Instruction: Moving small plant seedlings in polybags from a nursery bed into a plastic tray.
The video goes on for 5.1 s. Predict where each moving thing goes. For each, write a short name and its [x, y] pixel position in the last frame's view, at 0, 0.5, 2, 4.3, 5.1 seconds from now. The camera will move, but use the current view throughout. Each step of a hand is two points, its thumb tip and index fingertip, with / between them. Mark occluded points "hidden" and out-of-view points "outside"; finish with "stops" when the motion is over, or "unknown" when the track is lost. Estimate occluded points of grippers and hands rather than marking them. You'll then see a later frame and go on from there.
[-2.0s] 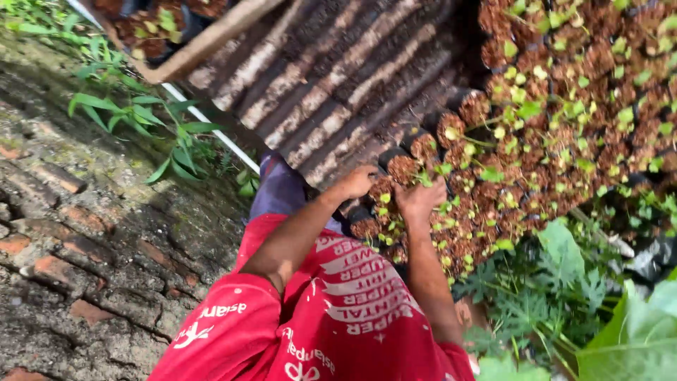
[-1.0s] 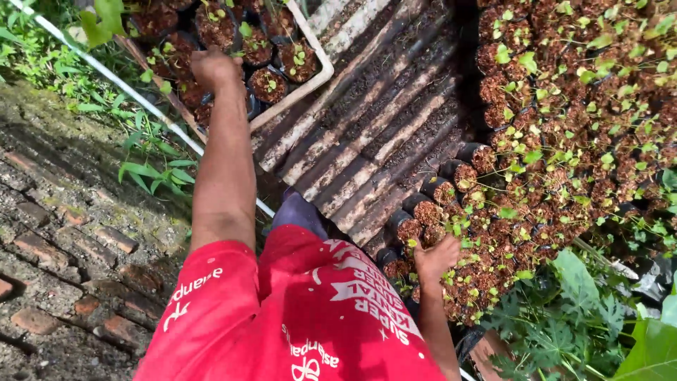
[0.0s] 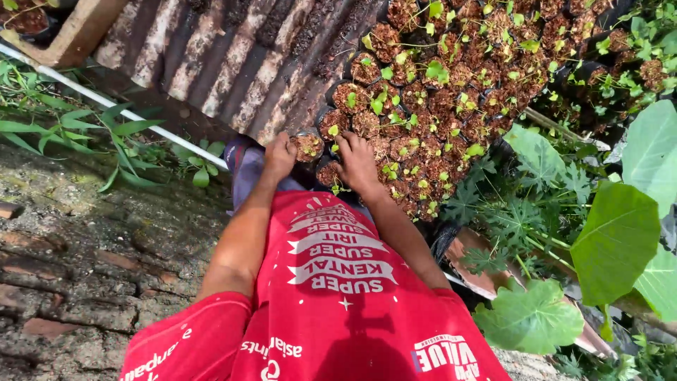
left hand: [290, 144]/[288, 146] [303, 143]/[299, 138] [324, 181]/[319, 147] outside outside
right hand: [336, 166]/[335, 137] [338, 163]/[335, 140] [346, 153]/[345, 149] outside [265, 185]/[271, 183]

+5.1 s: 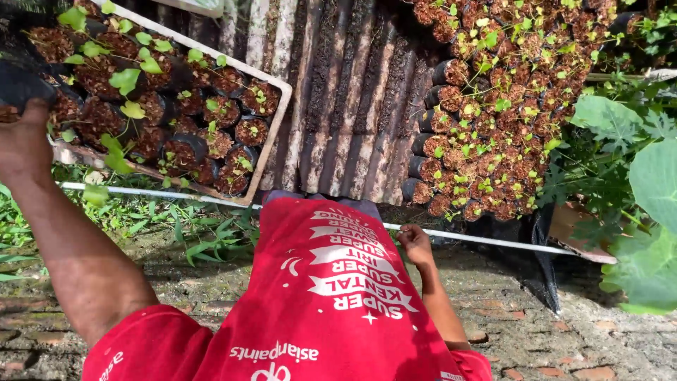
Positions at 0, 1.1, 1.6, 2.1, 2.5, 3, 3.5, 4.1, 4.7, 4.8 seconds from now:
black polybag with small yellowish sprout: [19, 93] hidden [330, 163] stops
black polybag with two-leaf seedling: hidden hidden hidden hidden hidden hidden [94, 83] [370, 73] [334, 84] [329, 86]
left hand: [42, 98]/[23, 119] [339, 168]/[337, 148] [155, 162]/[135, 166] [86, 106]/[54, 75] [125, 103]/[96, 72] [133, 99]/[56, 53] [127, 108]/[67, 62] [375, 93]/[359, 53] [345, 97]/[318, 63] [341, 97]/[315, 65]
right hand: [398, 232]/[400, 228] [422, 236]/[424, 228] [402, 231]/[403, 221] [394, 222]/[397, 218] [386, 219]/[388, 213] [385, 218]/[385, 211] [374, 196]/[374, 188] [389, 140]/[393, 129] [368, 166]/[362, 164] [360, 158]/[357, 154]

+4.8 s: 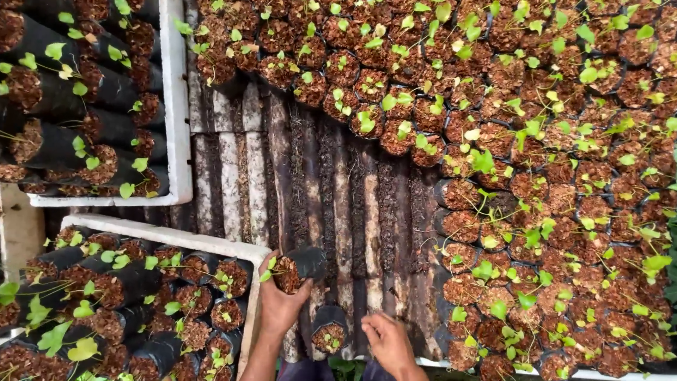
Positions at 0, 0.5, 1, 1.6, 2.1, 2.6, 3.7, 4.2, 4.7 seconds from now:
black polybag with two-leaf seedling: [296, 269] [319, 225] [330, 225] [424, 182] [423, 188] stops
left hand: [312, 278]/[278, 248] [333, 236]/[308, 203] [336, 240]/[322, 204] [422, 199]/[412, 164] [358, 239]/[343, 217] [112, 310]/[125, 304] [368, 181]/[369, 177] [374, 175]/[369, 164] [345, 201]/[344, 185]
right hand: [364, 323]/[361, 315] [354, 260]/[360, 241] [352, 263]/[360, 243] [389, 247]/[393, 238] [424, 190]/[415, 192] [417, 194]/[408, 196] [422, 194]/[419, 203] [397, 186]/[391, 194] [409, 187]/[403, 191]

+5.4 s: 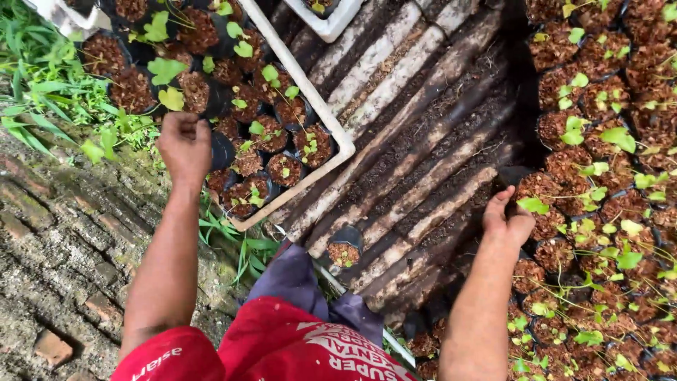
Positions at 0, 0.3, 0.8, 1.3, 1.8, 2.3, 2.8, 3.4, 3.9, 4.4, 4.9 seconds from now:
black polybag with one-leaf seedling: [132, 90] [132, 90] [111, 70] [278, 102] [505, 154] [512, 165] stops
black polybag with broad-leaf seedling: hidden hidden hidden hidden hidden hidden hidden hidden hidden [251, 111] [511, 127]
left hand: [200, 125]/[194, 120] [96, 115]/[96, 116] [106, 95]/[110, 101] [279, 104]/[293, 98] [485, 152]/[480, 155] [498, 166]/[491, 164] [268, 132]/[272, 127] [135, 13]/[122, 16] unknown
right hand: [518, 202]/[517, 197] [522, 204]/[519, 196] [509, 208]/[505, 205] [493, 191]/[493, 189] [503, 203]/[499, 199] [443, 187]/[463, 180] [454, 177]/[484, 165] [456, 180]/[479, 167] [454, 181]/[475, 167] [449, 182]/[465, 171] [453, 183]/[469, 172]

